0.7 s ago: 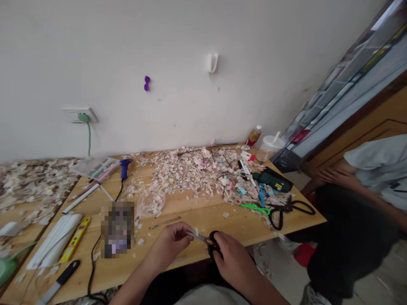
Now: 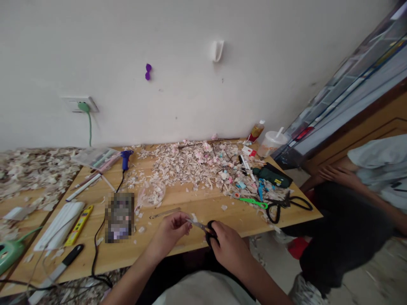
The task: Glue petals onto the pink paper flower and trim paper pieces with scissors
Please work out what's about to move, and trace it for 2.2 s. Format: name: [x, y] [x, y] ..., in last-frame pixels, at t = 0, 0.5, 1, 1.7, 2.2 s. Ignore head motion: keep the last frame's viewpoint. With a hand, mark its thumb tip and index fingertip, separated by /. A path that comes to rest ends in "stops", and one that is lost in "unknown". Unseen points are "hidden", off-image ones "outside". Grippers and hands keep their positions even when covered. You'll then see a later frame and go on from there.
left hand: [195, 224]/[192, 226] [194, 225]/[192, 226] [194, 218]/[194, 220] [197, 221]/[193, 209] [196, 219]/[192, 209]

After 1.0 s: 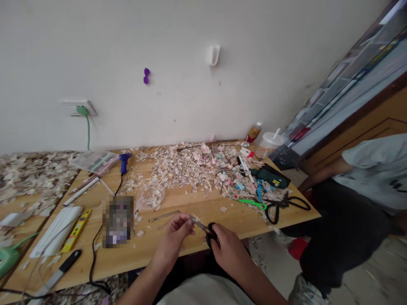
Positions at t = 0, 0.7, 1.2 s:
left hand: [193, 220]/[193, 222] [196, 223]/[192, 211] [195, 221]/[191, 211]

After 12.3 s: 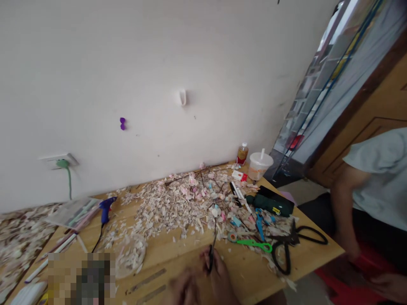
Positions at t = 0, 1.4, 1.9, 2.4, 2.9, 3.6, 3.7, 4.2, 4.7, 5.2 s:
small black-handled scissors: [212, 252] [206, 256] [192, 255] [190, 243] [191, 242] stops
small pale paper piece: hidden [182, 228] [175, 234] [171, 237] [174, 238] stops
left hand: [201, 282]/[205, 270] [182, 232]/[179, 225] [174, 237]/[173, 230] [172, 238]/[171, 235] [173, 238]/[173, 235] [176, 238]/[177, 234] [176, 238]/[177, 234] [175, 240]/[176, 236] [175, 240]/[177, 239] [174, 238]/[175, 236]
right hand: [208, 254]/[202, 255] [203, 256]/[201, 258] [193, 265]/[195, 248] [194, 251]/[192, 238] [195, 249]/[193, 238] [195, 250]/[193, 239] [195, 251]/[193, 240] [195, 249]/[193, 242] [195, 249]/[193, 243] [196, 248]/[195, 238]

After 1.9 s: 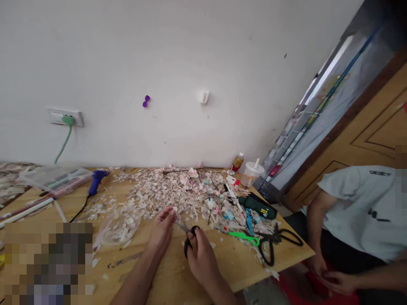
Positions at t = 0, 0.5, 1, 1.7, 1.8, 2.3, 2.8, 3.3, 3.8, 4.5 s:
small black-handled scissors: [188, 235] [185, 225] [186, 225] [187, 225] [186, 225] [187, 225] [188, 226] [189, 223] [188, 226] [187, 227]
left hand: [174, 211]/[173, 207] [174, 211]/[171, 210] [175, 211]/[173, 211] [177, 213]/[177, 211] [177, 213]/[177, 211] [177, 212]/[176, 212] [177, 212]/[177, 214] [175, 211]/[176, 211] [177, 214]/[176, 213] [179, 214]/[176, 209]
right hand: [188, 243]/[191, 228] [188, 233]/[188, 221] [189, 232]/[189, 221] [189, 232]/[189, 222] [189, 233]/[189, 223] [190, 232]/[188, 225] [190, 232]/[188, 226] [191, 229]/[191, 222] [189, 232]/[188, 226] [189, 234]/[187, 227]

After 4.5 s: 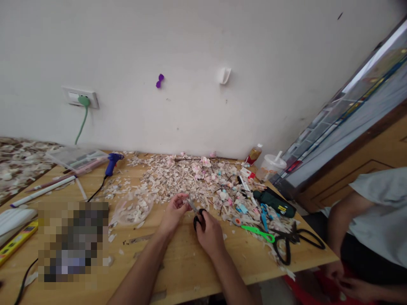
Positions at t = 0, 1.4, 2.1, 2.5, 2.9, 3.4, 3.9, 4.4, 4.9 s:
left hand: [191, 202]/[187, 197] [186, 199]/[182, 193] [190, 202]/[188, 196] [190, 202]/[190, 202] stops

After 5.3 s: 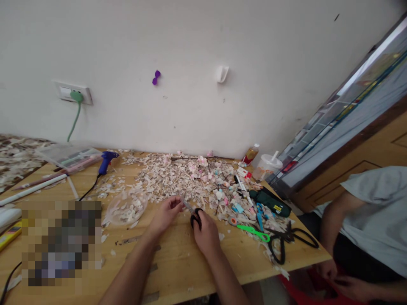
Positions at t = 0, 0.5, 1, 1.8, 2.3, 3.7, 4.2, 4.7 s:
small black-handled scissors: [194, 214] [194, 214] [193, 214] [195, 213] [194, 213] [202, 206] stops
left hand: [187, 203]/[186, 205] [185, 203]/[185, 204] [184, 200]/[184, 200] [184, 200]/[183, 200] [183, 198]/[183, 201] [131, 193]/[138, 181] [116, 187]/[126, 188] [124, 185]/[134, 185]
right hand: [197, 220]/[194, 213] [197, 220]/[194, 215] [196, 220]/[194, 213] [197, 219]/[194, 213] [198, 219]/[194, 212] [203, 213]/[203, 207] stops

